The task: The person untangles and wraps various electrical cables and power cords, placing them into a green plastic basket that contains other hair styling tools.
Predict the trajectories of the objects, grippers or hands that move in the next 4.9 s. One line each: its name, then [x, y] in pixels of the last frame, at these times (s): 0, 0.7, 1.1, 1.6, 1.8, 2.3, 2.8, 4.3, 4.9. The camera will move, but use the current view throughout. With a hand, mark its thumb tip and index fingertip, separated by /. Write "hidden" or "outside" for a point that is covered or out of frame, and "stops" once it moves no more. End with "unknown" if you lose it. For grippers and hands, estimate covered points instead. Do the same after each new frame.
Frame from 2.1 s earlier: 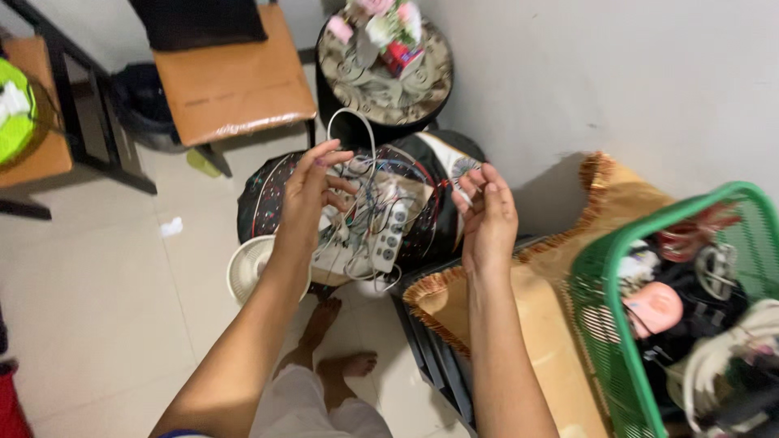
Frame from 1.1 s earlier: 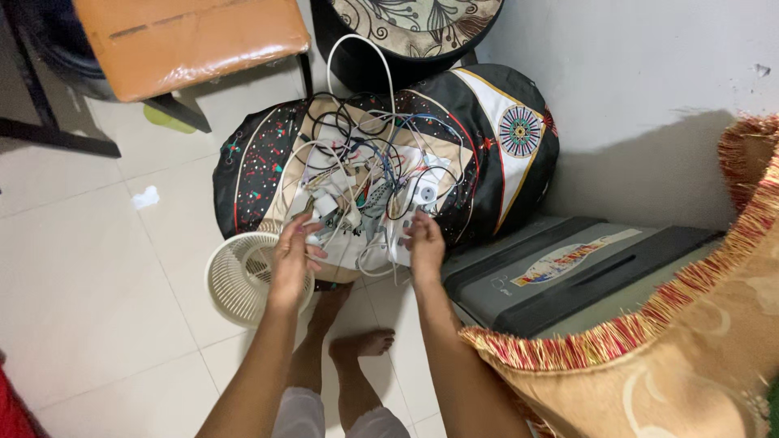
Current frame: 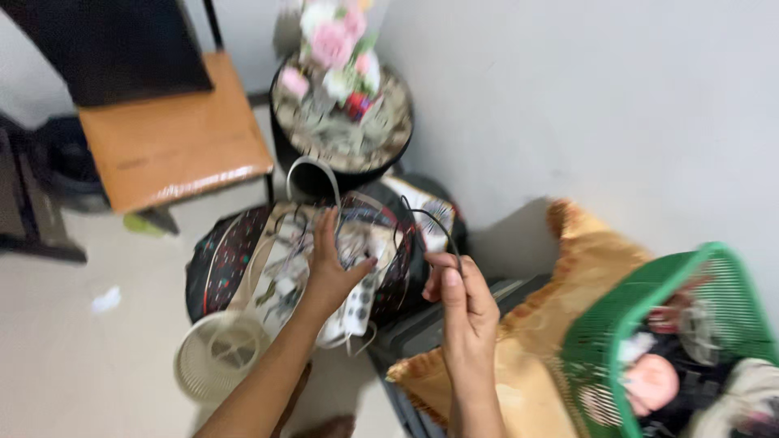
thin black cable: [428, 221] outside outside outside outside hidden outside outside outside
left hand: [372, 262]/[331, 211] outside outside outside outside unknown

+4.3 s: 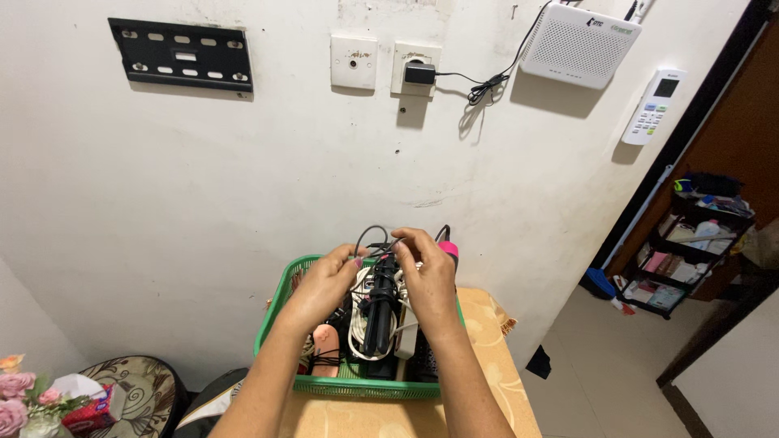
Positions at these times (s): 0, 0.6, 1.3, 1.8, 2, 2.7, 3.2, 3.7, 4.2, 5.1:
thin black cable: [375, 243] [380, 259] [369, 250] [376, 244] [376, 240] [353, 240] [357, 246] [375, 241] stops
left hand: [359, 261]/[368, 254] [369, 283]/[383, 270] [373, 261]/[372, 235] [372, 260]/[376, 246] [363, 245]/[379, 242] [337, 224]/[353, 221] [341, 244]/[343, 221] [366, 243]/[374, 224] [366, 234]/[368, 242] [367, 235]/[381, 236]
right hand: [397, 245]/[396, 234] [390, 247]/[386, 239] [371, 238]/[368, 229] [387, 236]/[382, 231] [390, 237]/[386, 231] [372, 259]/[368, 263] [382, 255]/[385, 251] [376, 241]/[376, 230] [387, 243]/[389, 245] [382, 236]/[384, 233]

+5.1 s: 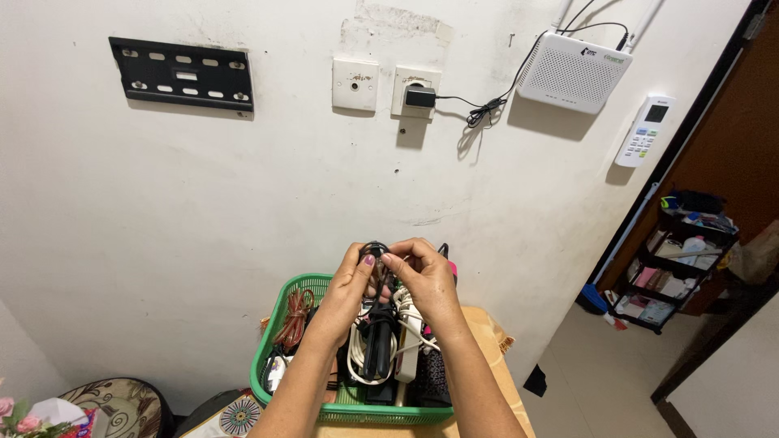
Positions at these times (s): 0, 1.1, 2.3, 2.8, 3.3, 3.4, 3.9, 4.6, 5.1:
thin black cable: [376, 259] [374, 280] [373, 278] [370, 272] [372, 274] [374, 275] [375, 269] [353, 260] [340, 260]
left hand: [370, 255]/[384, 257] [366, 293]/[379, 292] [319, 271]/[342, 272] [381, 272]/[386, 271] [375, 287]/[372, 287] [379, 289]/[376, 285] [380, 283]/[383, 284] [355, 259]/[357, 260] [333, 248]/[338, 244]
right hand: [386, 257]/[388, 254] [382, 259]/[383, 252] [390, 284]/[385, 297] [378, 304]/[380, 320] [402, 278]/[403, 285] [399, 275]/[398, 277] [385, 277]/[383, 277] [377, 263]/[366, 262] [371, 273]/[367, 269]

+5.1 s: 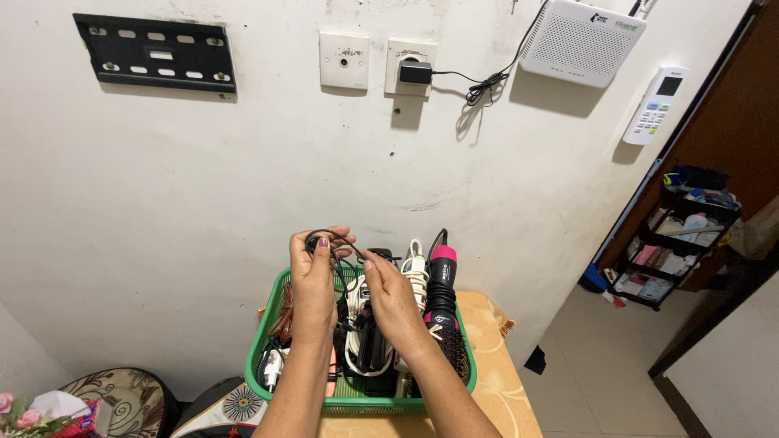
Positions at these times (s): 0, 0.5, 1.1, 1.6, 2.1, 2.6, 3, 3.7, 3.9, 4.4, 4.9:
thin black cable: [331, 249] [334, 261] [347, 266] [357, 272] [366, 281] [370, 253] [365, 241] [361, 253] [355, 251] [385, 287] [356, 253]
left hand: [324, 236]/[328, 232] [327, 243]/[322, 230] [334, 254]/[329, 248] [341, 266]/[339, 256] [374, 302]/[368, 276] [363, 264]/[360, 265] [353, 254]/[356, 260] [352, 269]/[342, 268] [345, 261]/[337, 264] [370, 295]/[372, 293] [344, 264]/[338, 260]
right hand: [365, 263]/[360, 258] [355, 275]/[347, 292] [369, 271]/[363, 257] [383, 261]/[370, 259] [378, 265]/[371, 265] [386, 245]/[374, 237] [391, 252]/[378, 260] [358, 277]/[369, 278] [355, 283]/[365, 290] [369, 264]/[376, 267] [360, 275]/[362, 278]

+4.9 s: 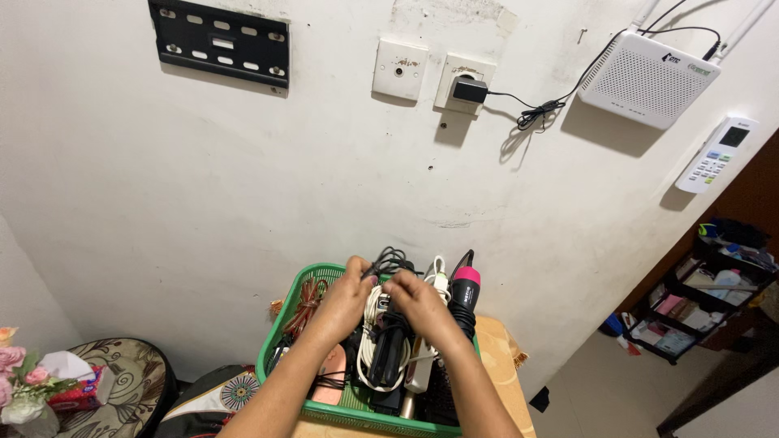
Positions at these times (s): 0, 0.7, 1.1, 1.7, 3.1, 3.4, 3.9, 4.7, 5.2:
thin black cable: [386, 265] [378, 267] [380, 271] [399, 296] [383, 290] stops
left hand: [373, 275]/[367, 269] [363, 280]/[359, 267] [366, 285]/[361, 282] [391, 315]/[391, 299] [376, 303]/[381, 295] [376, 307]/[382, 296] [377, 308]/[384, 293] [378, 307]/[380, 299] [382, 307]/[378, 299]
right hand: [387, 288]/[387, 291] [396, 300]/[385, 291] [401, 284]/[392, 275] [406, 281]/[399, 282] [394, 305]/[396, 294] [389, 300]/[396, 291] [389, 299]/[390, 292] [384, 298]/[389, 290] [391, 298]/[392, 289]

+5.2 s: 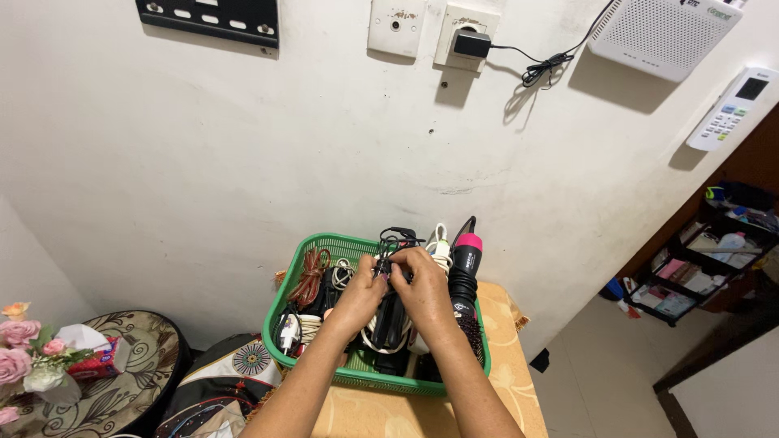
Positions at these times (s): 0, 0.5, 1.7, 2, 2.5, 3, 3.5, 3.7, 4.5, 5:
thin black cable: [385, 258] [381, 257] [383, 265] [378, 263] [379, 256] [372, 253] [366, 251] [363, 249] [370, 244] [373, 252]
left hand: [384, 278]/[380, 270] [384, 280]/[384, 273] [382, 282]/[386, 271] [382, 280]/[382, 271] [378, 277]/[378, 269] [370, 270]/[370, 258] [368, 252]/[368, 259] [366, 244]/[361, 253] [365, 243]/[367, 249] [369, 252]/[379, 254]
right hand: [392, 268]/[394, 258] [386, 271]/[388, 262] [386, 279]/[390, 273] [383, 274]/[387, 270] [383, 276]/[386, 261] [385, 275]/[387, 270] [374, 272]/[377, 267] [380, 257]/[382, 255] [412, 236]/[407, 231] [399, 244]/[399, 232]

